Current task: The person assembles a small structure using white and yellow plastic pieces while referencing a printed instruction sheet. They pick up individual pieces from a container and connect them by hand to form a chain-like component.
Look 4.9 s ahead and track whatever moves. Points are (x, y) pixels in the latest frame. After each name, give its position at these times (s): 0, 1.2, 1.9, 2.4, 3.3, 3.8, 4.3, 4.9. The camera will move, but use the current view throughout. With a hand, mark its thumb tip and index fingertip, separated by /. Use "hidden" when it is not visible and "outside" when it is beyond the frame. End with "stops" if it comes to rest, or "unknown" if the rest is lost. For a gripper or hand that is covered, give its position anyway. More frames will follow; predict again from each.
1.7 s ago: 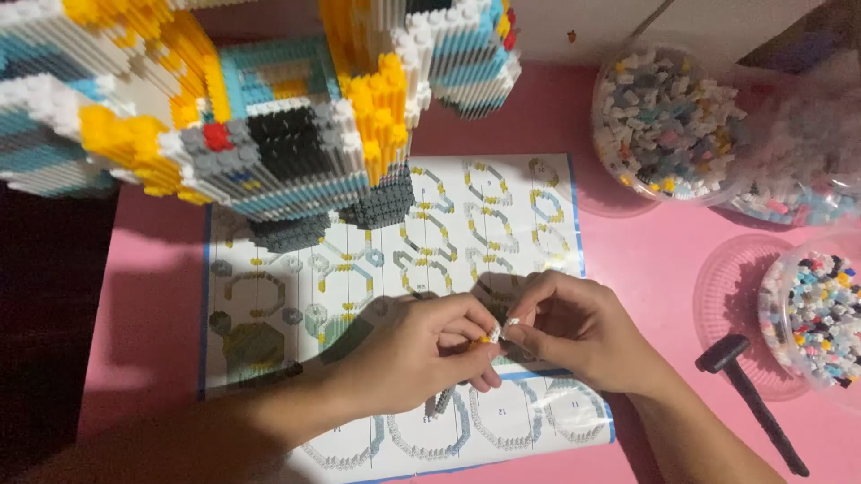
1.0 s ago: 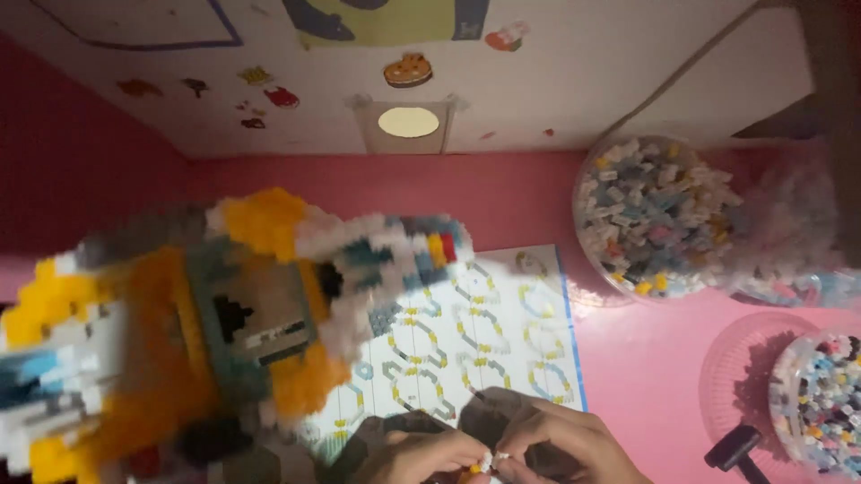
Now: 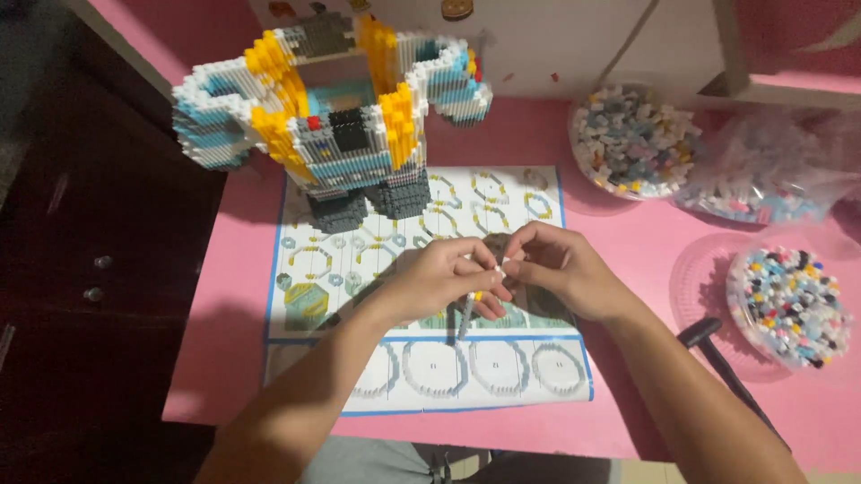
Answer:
chain of gray, yellow and white blocks: (476, 296) (476, 309) (474, 313) stops
small white block: (507, 261) (518, 272) stops
left hand: (499, 279)/(499, 280) (503, 289)/(512, 285) (506, 292)/(510, 287) stops
right hand: (504, 272)/(498, 259) (522, 285)/(512, 263) (519, 288)/(510, 272) (517, 288)/(510, 274) (520, 295)/(511, 277) (520, 294)/(511, 278) (521, 295)/(514, 279) (519, 293)/(521, 281)

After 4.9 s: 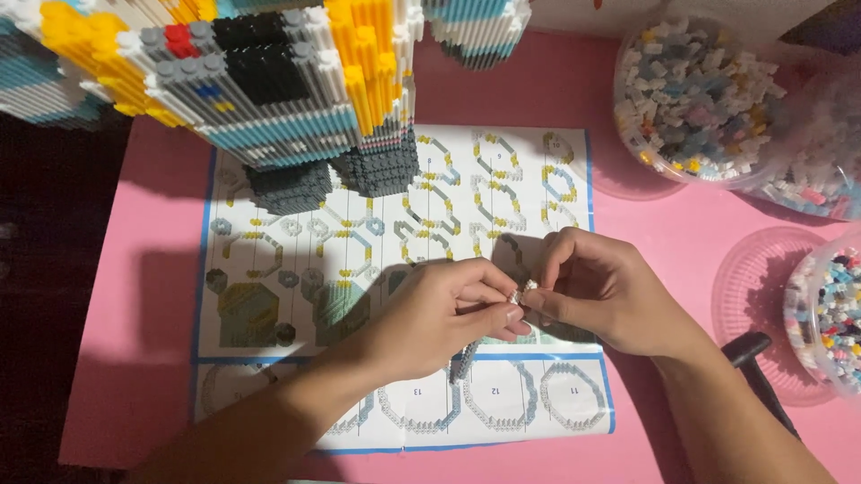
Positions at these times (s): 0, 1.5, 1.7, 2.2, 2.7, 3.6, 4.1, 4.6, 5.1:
chain of gray, yellow and white blocks: (476, 337) (476, 339) (476, 339) (476, 340) (475, 339) (487, 340) (434, 256) (414, 280) (406, 253)
small white block: (530, 285) (533, 286) (532, 286) (531, 287) (530, 287) (532, 292) (580, 211) (593, 212) (591, 210)
left hand: (516, 317)/(518, 305) (520, 320)/(521, 305) (520, 320)/(521, 305) (520, 320)/(523, 307) (519, 317)/(521, 307) (524, 321)/(522, 310) (468, 229)/(464, 223) (458, 266)/(459, 263) (444, 222)/(448, 224)
right hand: (534, 307)/(539, 293) (537, 305)/(544, 293) (535, 304)/(545, 295) (536, 306)/(543, 296) (534, 309)/(541, 299) (533, 306)/(543, 299) (588, 219)/(593, 222) (595, 211)/(600, 220) (591, 209)/(596, 220)

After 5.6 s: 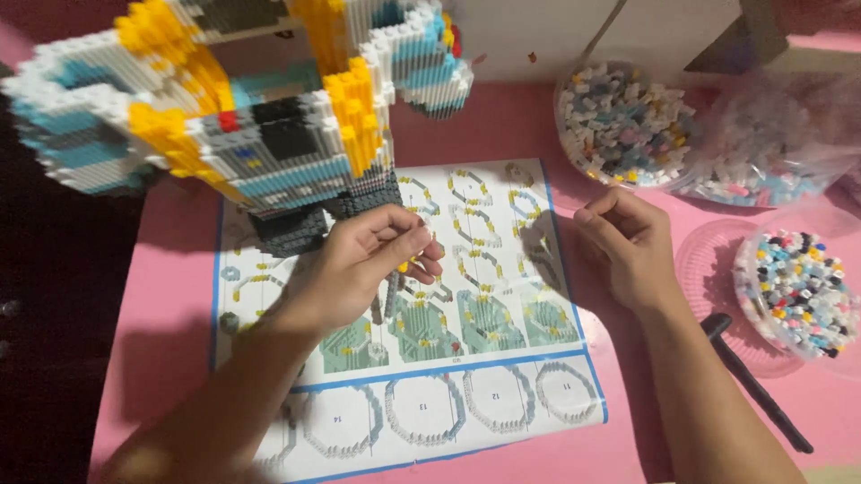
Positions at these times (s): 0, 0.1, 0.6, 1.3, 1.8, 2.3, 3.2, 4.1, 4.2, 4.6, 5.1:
chain of gray, yellow and white blocks: (401, 269) (403, 268) (422, 332) (443, 333) (442, 331) (449, 314) (462, 279) (458, 280) (458, 280) (462, 279) (456, 284)
small white block: (580, 214) (581, 214) (573, 214) (565, 215) (565, 212) (556, 222) hidden hidden hidden hidden hidden
left hand: (422, 233)/(432, 241) (421, 234)/(433, 243) (460, 318)/(453, 322) (453, 288)/(436, 300) (446, 295)/(453, 294) (441, 290)/(444, 280) (436, 281)/(429, 281) (431, 282)/(424, 289) (440, 278)/(421, 288) stops
right hand: (581, 211)/(581, 224) (579, 213)/(580, 225) (574, 214)/(573, 227) (566, 216)/(562, 223) (567, 215)/(565, 222) (557, 220)/(557, 230) (495, 338)/(479, 269) (497, 333)/(472, 279) (495, 336)/(472, 282) (483, 335)/(451, 285) (483, 332)/(458, 279)

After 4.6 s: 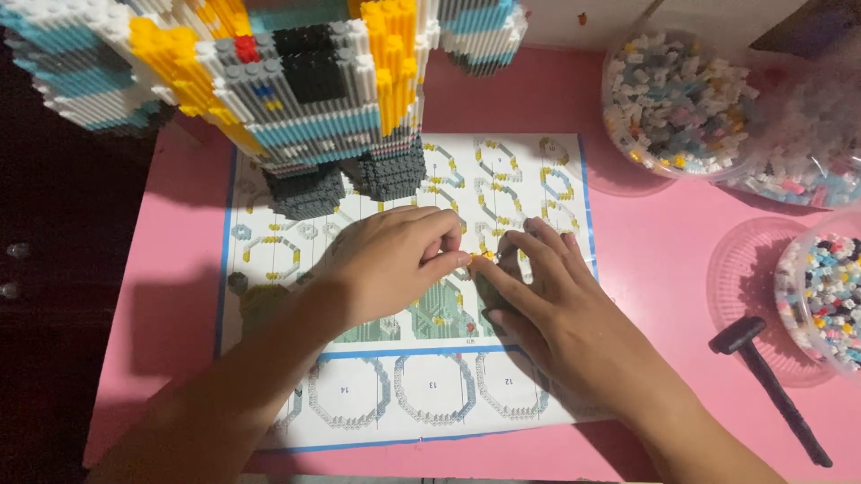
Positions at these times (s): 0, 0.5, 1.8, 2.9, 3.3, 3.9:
chain of gray, yellow and white blocks: (483, 257) (475, 262) (488, 272) (504, 269) (503, 270) (493, 274)
left hand: (463, 255)/(443, 261) (457, 256)/(441, 262) (453, 249)/(478, 254) (481, 279)/(497, 257) stops
right hand: (501, 318)/(472, 262) (500, 313)/(480, 256) (550, 230)/(532, 225) (561, 217)/(543, 212) stops

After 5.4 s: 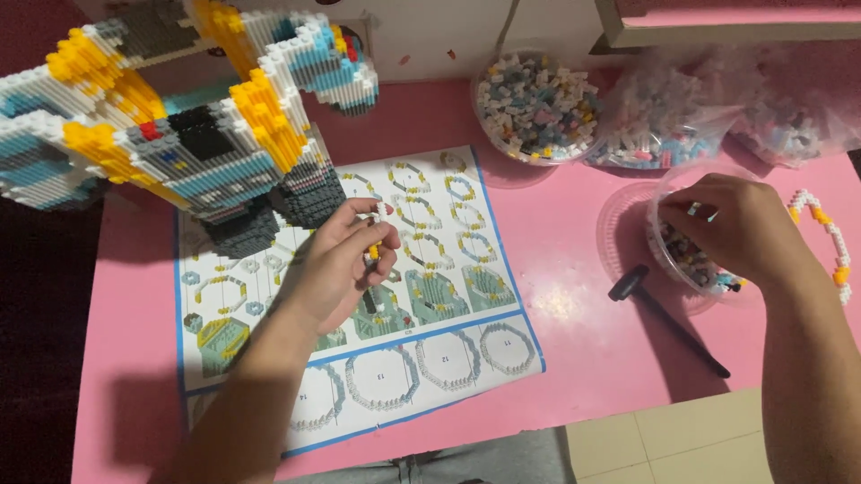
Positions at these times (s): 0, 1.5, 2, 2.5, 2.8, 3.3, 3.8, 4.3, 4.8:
chain of gray, yellow and white blocks: (373, 254) (419, 293) (423, 294) (421, 300) (422, 302) (422, 304) stops
left hand: (385, 226)/(384, 212) (438, 265)/(442, 262) (442, 268)/(447, 267) (439, 275)/(443, 268) (441, 278)/(442, 268) (440, 281)/(440, 270) (441, 283)/(441, 272) stops
right hand: (669, 214)/(666, 211) (451, 260)/(441, 248) (455, 264)/(447, 255) (449, 267)/(441, 258) (451, 265)/(443, 256) (448, 267)/(441, 258) (449, 270)/(442, 261) stops

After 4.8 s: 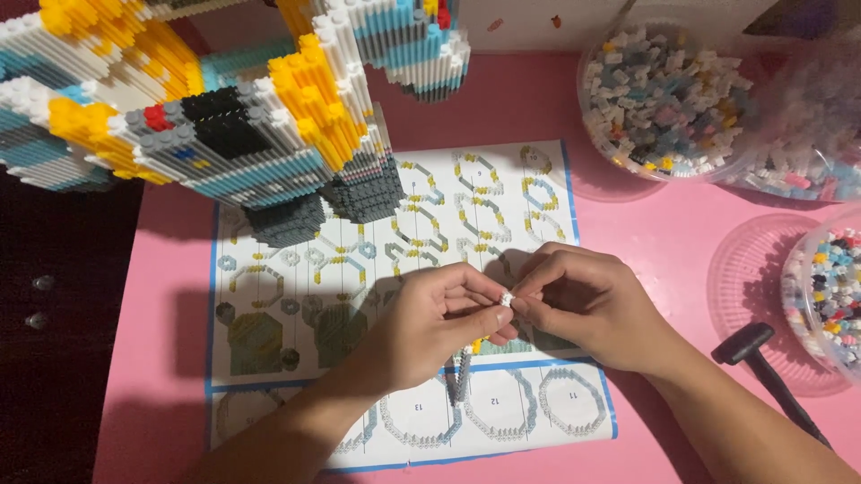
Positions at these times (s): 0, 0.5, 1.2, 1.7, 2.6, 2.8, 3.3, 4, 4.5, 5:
chain of gray, yellow and white blocks: (475, 347) (456, 357) (480, 328) (462, 335) (462, 344) (463, 342) (465, 332) (476, 342) (465, 351) (468, 352)
left hand: (505, 322)/(507, 309) (513, 323)/(509, 320) (508, 322)/(508, 323) (497, 291)/(500, 299) (498, 306)/(506, 304) (502, 306)/(508, 302) (492, 302)/(509, 292) (500, 311)/(509, 300) (500, 317)/(505, 309) (501, 322)/(505, 304)
right hand: (510, 312)/(504, 298) (515, 322)/(518, 320) (522, 309)/(514, 318) (520, 304)/(520, 312) (546, 287)/(553, 331) (557, 287)/(535, 306) (524, 308)/(509, 279) (515, 319)/(505, 287) (516, 321)/(505, 290) (521, 318)/(511, 285)

